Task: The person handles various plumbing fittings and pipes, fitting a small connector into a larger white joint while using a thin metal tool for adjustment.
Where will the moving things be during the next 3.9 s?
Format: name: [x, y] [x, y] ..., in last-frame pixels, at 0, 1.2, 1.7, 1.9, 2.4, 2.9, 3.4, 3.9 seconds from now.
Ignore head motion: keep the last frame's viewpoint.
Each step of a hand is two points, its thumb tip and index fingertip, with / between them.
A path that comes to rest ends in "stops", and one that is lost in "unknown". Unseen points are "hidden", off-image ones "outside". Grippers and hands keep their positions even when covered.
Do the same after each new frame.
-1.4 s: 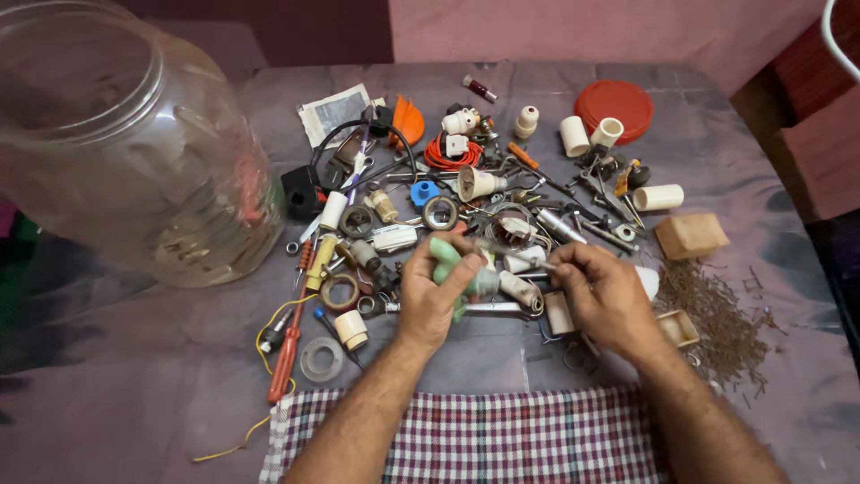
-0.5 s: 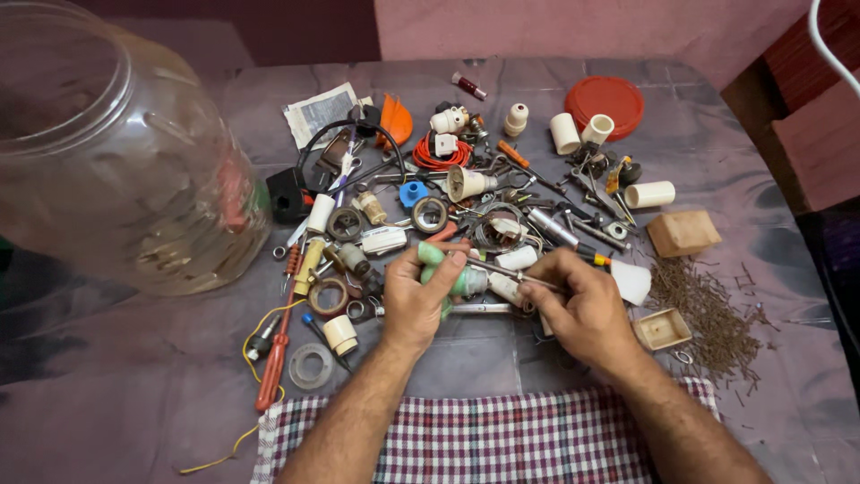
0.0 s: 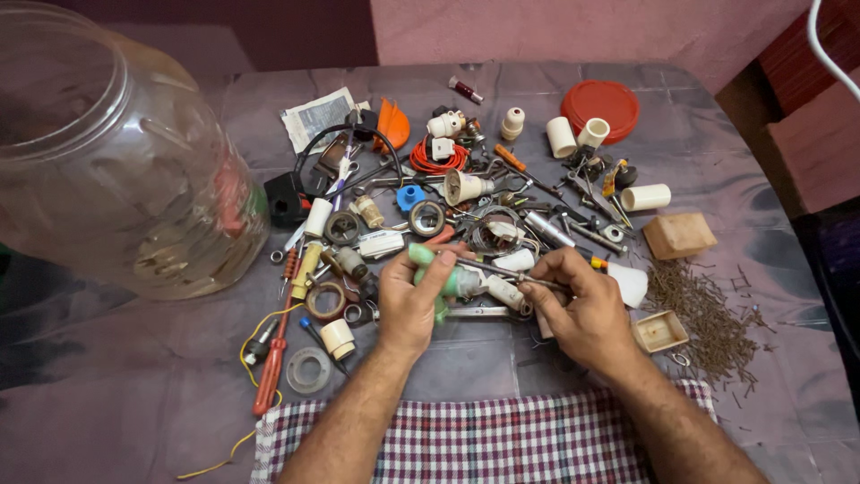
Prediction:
right hand: [528, 286]/[538, 277] [529, 285]/[534, 292] [527, 288]/[528, 283] [527, 282]/[528, 290] [535, 276]/[537, 298] [534, 276]/[536, 286] [527, 284]/[524, 282] [525, 295]/[532, 283]

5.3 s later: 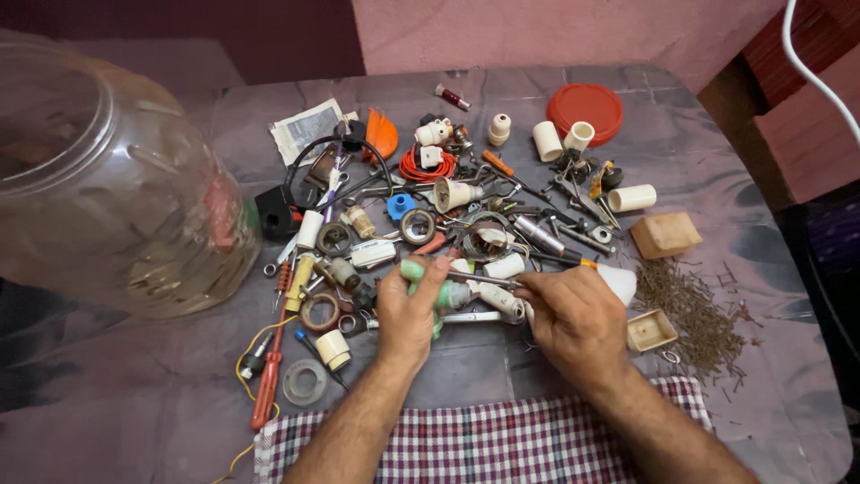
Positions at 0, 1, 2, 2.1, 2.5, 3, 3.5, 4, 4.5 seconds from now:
green plastic tap: [433, 289] [429, 283] [416, 279] [412, 278] [435, 269] [442, 264] [499, 293] [506, 290] [455, 248]
thin metal rod: [486, 280] [485, 277] [494, 251] [490, 250] [488, 272] [501, 269] [507, 275] [512, 280] [517, 286]
left hand: [442, 258]/[446, 261] [441, 262]/[444, 257] [387, 249]/[419, 240] [386, 254]/[414, 238] [425, 261]/[421, 229] [437, 260]/[422, 229] [468, 289]/[458, 234] [480, 287]/[479, 268] [461, 274]/[441, 241]
right hand: [518, 290]/[524, 279] [522, 286]/[522, 279] [536, 278]/[529, 270] [535, 280]/[524, 276] [524, 292]/[506, 282] [505, 302]/[516, 263] [534, 277]/[517, 272] [539, 281]/[523, 276] [536, 268]/[536, 250]

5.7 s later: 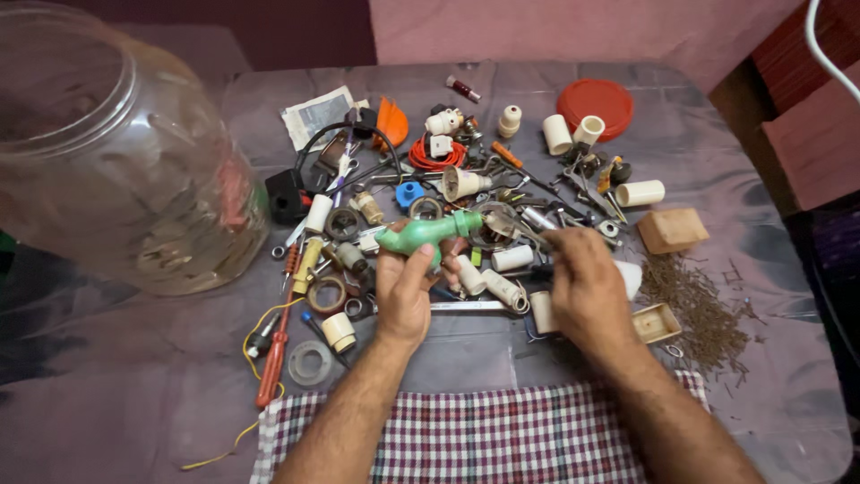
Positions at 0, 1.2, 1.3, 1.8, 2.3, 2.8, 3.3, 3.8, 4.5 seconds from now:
green plastic tap: [427, 237] [450, 239] [446, 238] [438, 238] [472, 251] [461, 243] [466, 246] [465, 247] [440, 245]
thin metal rod: [524, 231] [529, 236] [528, 237] [523, 242] [542, 263] [529, 265] [536, 270] [527, 272] [516, 264]
left hand: [427, 244]/[428, 223] [443, 252]/[439, 225] [438, 250]/[438, 225] [417, 240]/[436, 221] [463, 264]/[460, 235] [443, 248]/[448, 232] [447, 250]/[452, 232] [448, 250]/[453, 233] [428, 245]/[435, 226]
right hand: [557, 257]/[548, 239] [546, 255]/[545, 238] [548, 254]/[546, 238] [556, 253]/[556, 238] [539, 266]/[545, 256] [532, 271]/[541, 261] [525, 273]/[531, 260] [524, 274]/[527, 266] [528, 275]/[533, 260]

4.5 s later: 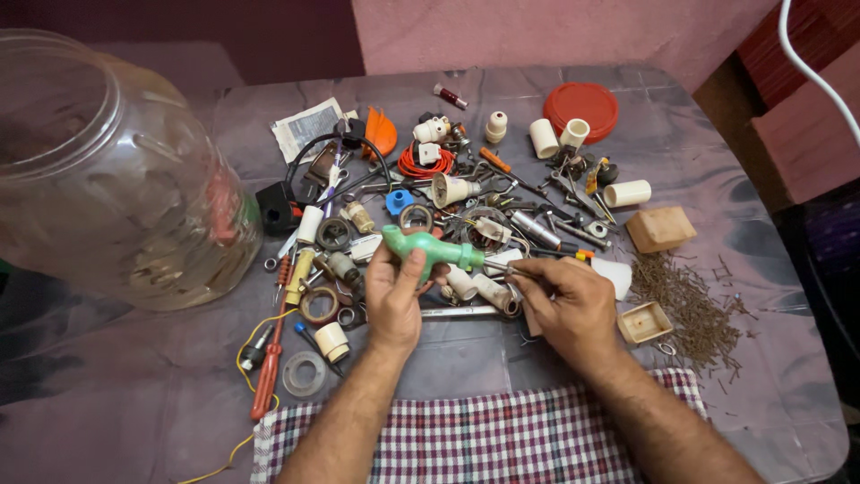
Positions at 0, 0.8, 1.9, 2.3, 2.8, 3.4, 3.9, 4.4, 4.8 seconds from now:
green plastic tap: [429, 251] [434, 250] [447, 255] [435, 251] [443, 253] [454, 259] [453, 264] [450, 278] [364, 242]
thin metal rod: [504, 268] [507, 267] [510, 275] [504, 269] [509, 271] [516, 274] [514, 276] [514, 283] [498, 245]
left hand: [416, 251]/[423, 233] [419, 251]/[422, 232] [434, 255]/[435, 233] [420, 251]/[425, 233] [437, 259]/[437, 236] [451, 299]/[440, 213] [438, 270]/[436, 237] [440, 260]/[441, 234] [342, 239]/[336, 216]
right hand: [516, 278]/[521, 263] [515, 276]/[525, 266] [516, 276]/[522, 271] [519, 277]/[525, 272] [518, 277]/[521, 272] [514, 276]/[516, 263] [519, 279]/[519, 269] [520, 285]/[517, 272] [528, 264]/[532, 247]

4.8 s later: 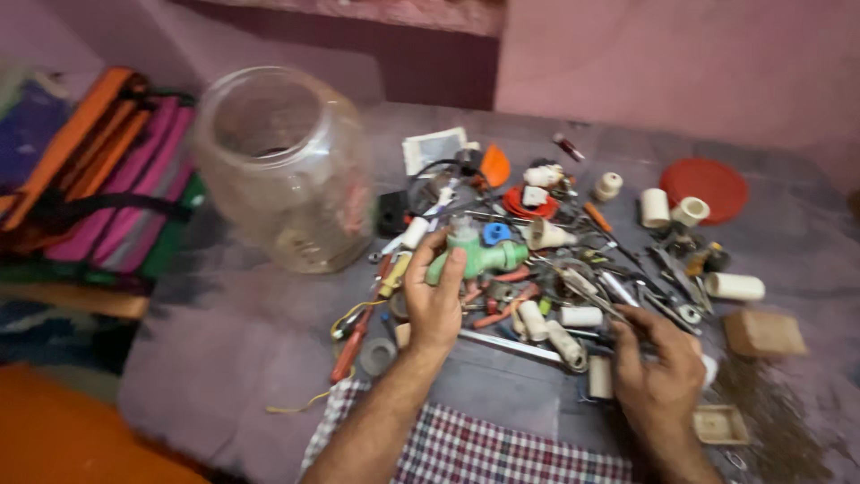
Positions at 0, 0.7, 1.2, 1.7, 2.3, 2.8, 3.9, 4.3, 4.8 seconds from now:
green plastic tap: [470, 257] [342, 224] stops
thin metal rod: [593, 297] [596, 303] [585, 297] [570, 301] hidden hidden hidden hidden hidden
yellow wire: [333, 343] [333, 343] [377, 299] [390, 286] [551, 295] [591, 296] [607, 331] [605, 322] [649, 332]
dark red tape roll: [400, 304] [400, 304] [400, 304] [406, 306] [602, 342] [619, 359] [623, 363] [592, 352] [612, 357]
left hand: [460, 251]/[459, 230] [295, 116]/[267, 78] [383, 297]/[373, 282] [359, 294]/[353, 288] [541, 306]/[546, 296] [562, 285]/[566, 278] [582, 341]/[588, 332] [584, 339]/[585, 322] [578, 343]/[604, 316]
right hand: [616, 324]/[625, 310] [617, 331]/[623, 315] [622, 329]/[615, 320] [609, 335]/[600, 328] [573, 365]/[611, 308] [589, 334]/[628, 294] [658, 330]/[641, 334] [602, 334]/[599, 327] [679, 335]/[654, 331]

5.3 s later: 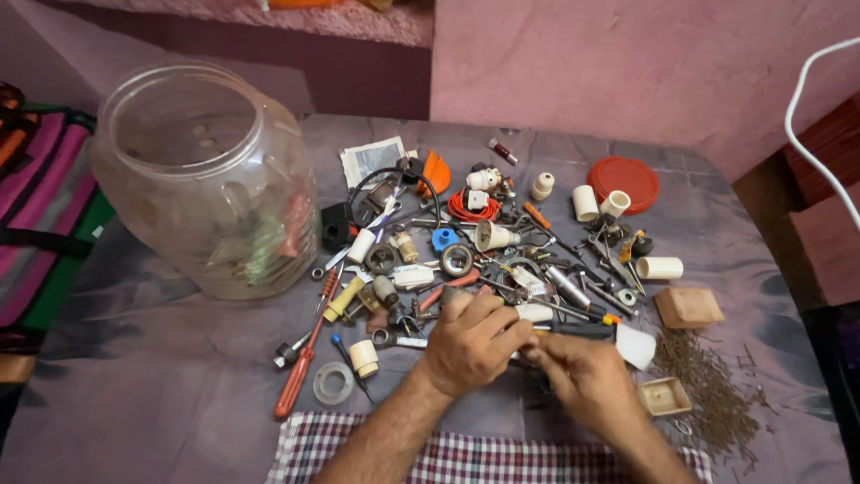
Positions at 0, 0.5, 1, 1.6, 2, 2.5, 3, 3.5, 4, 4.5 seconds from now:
yellow wire: [535, 339] [577, 315] [547, 337] [550, 322] [548, 323] [539, 333] [521, 323] [526, 345] [447, 299] hidden
dark red tape roll: [562, 353] [565, 357] [531, 346] hidden hidden hidden hidden hidden [541, 374] hidden
left hand: [528, 335]/[527, 322] [538, 348]/[542, 339] [519, 331]/[546, 308] [544, 356]/[531, 347] [550, 354]/[527, 332] [550, 354]/[541, 321] [534, 328]/[519, 322] [528, 321]/[531, 326] [439, 293]/[437, 282] [131, 161]/[85, 123]
right hand: [541, 355]/[532, 342] [571, 332]/[567, 311] [560, 352]/[540, 347] [549, 335]/[546, 320] [550, 335]/[535, 327] [548, 340]/[536, 337] [536, 348]/[535, 322] [546, 340]/[548, 326] [520, 357]/[524, 317] [504, 347]/[498, 322]

